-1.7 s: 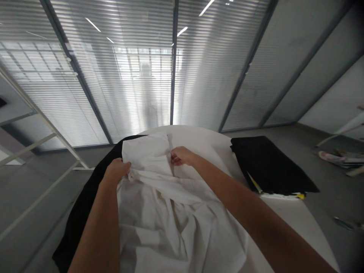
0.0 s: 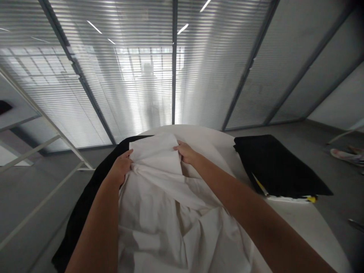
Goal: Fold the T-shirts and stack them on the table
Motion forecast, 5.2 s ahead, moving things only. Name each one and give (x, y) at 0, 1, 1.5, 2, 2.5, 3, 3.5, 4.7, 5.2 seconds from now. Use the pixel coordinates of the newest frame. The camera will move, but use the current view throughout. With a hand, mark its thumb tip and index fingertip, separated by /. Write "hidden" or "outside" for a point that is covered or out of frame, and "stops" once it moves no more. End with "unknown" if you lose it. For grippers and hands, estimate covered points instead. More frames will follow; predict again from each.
white T-shirt: (168, 209) (195, 195) (196, 196) (197, 191) (197, 195) (201, 202) (201, 186) (205, 194) (221, 225)
left hand: (133, 162)/(134, 150) (174, 153)/(174, 145) (172, 156)/(173, 147) (173, 155)/(173, 150) (178, 194)/(179, 179) (181, 194)/(180, 179) (199, 195)/(187, 177) (192, 235)/(192, 212) (200, 218)/(196, 216)
right hand: (172, 150)/(169, 141) (206, 144)/(205, 137) (205, 148)/(201, 145) (209, 153)/(208, 147) (211, 191)/(217, 171) (230, 223)/(234, 190) (251, 202)/(235, 188) (260, 233)/(247, 221) outside

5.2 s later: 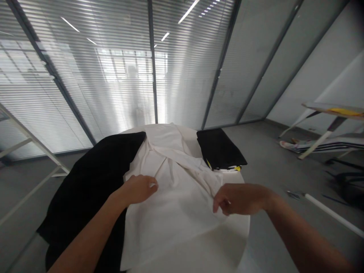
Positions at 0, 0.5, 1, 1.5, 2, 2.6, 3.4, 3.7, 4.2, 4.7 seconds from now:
white T-shirt: (171, 186) (171, 191) (168, 191) (165, 199) (167, 195) (162, 187) (164, 196) stops
left hand: (157, 183)/(157, 186) (155, 178)/(155, 166) (152, 174)/(155, 169) (156, 177)/(163, 173) (153, 175)/(157, 175) (140, 173)/(144, 172) (147, 171)/(149, 163) (142, 169)/(146, 165) (143, 171)/(145, 162) (142, 172)/(144, 173)
right hand: (222, 208)/(213, 210) (191, 163)/(188, 157) (181, 160)/(181, 160) (165, 184)/(160, 181) (196, 186)/(196, 188) (134, 236)/(132, 229) (179, 171)/(179, 162) (184, 173)/(182, 173) (186, 170)/(186, 167) (189, 176)/(186, 177)

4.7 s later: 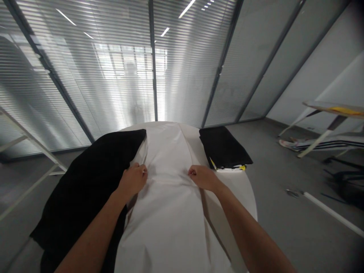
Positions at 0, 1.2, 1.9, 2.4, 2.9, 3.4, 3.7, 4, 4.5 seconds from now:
white T-shirt: (168, 199) (169, 201) (170, 190) (171, 185) (172, 184) (172, 183) (171, 180) stops
left hand: (144, 172)/(146, 173) (150, 174)/(147, 184) (150, 143)/(148, 144) (151, 141)/(149, 143) (153, 140)/(151, 137) (152, 135)/(152, 134) (153, 134)/(152, 129) (148, 132)/(145, 127) (151, 138)/(150, 135)
right hand: (193, 175)/(190, 176) (198, 181)/(196, 186) unknown

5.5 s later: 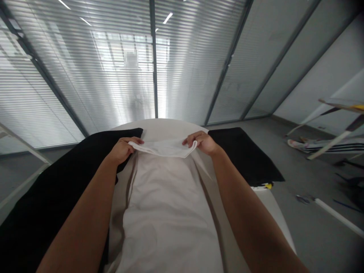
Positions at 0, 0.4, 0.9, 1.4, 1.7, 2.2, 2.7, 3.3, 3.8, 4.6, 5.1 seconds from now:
white T-shirt: (167, 205) (168, 206) (167, 206) (166, 207) (167, 207) (167, 207) (162, 201) (160, 199) (160, 200) (159, 204) (160, 209)
right hand: (195, 143)/(191, 145) (190, 149)/(190, 152) (170, 143)/(169, 136) (170, 146)/(173, 141) (177, 145)/(176, 142) (183, 144)/(181, 142) (183, 132)/(185, 127) (186, 123)/(185, 123) (187, 123)/(186, 122) (191, 140)/(189, 138) (185, 144)/(186, 144)

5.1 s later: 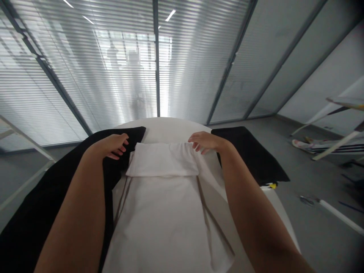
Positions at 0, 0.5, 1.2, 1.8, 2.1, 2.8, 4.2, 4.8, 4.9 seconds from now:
white T-shirt: (163, 206) (163, 205) (165, 191) (164, 184) (166, 184) (164, 180) (165, 186) stops
left hand: (133, 136)/(131, 145) (148, 146)/(142, 151) (149, 141)/(144, 144) (144, 143)/(141, 145) (146, 140)/(144, 138) (215, 219)/(207, 212) (224, 228)/(213, 220) (234, 228)/(226, 222) (233, 228)/(228, 222)
right hand: (188, 143)/(189, 143) (182, 140)/(182, 142) (185, 137)/(189, 134) (185, 137)/(187, 128) unknown

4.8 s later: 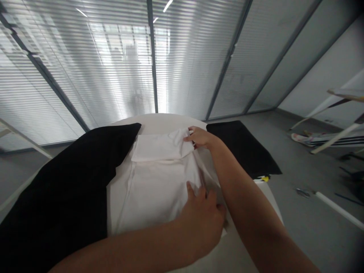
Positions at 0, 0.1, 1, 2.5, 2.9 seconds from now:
white T-shirt: (160, 184) (160, 183) (166, 190) (158, 163) (156, 173)
left hand: (223, 219)/(217, 214) (222, 219)/(218, 214) (157, 141)/(156, 145) (123, 154)/(129, 147) (135, 143)/(129, 149)
right hand: (181, 141)/(184, 133) (181, 140)/(183, 132) (184, 141)/(184, 136) (192, 149)/(194, 145) (185, 152)/(186, 150)

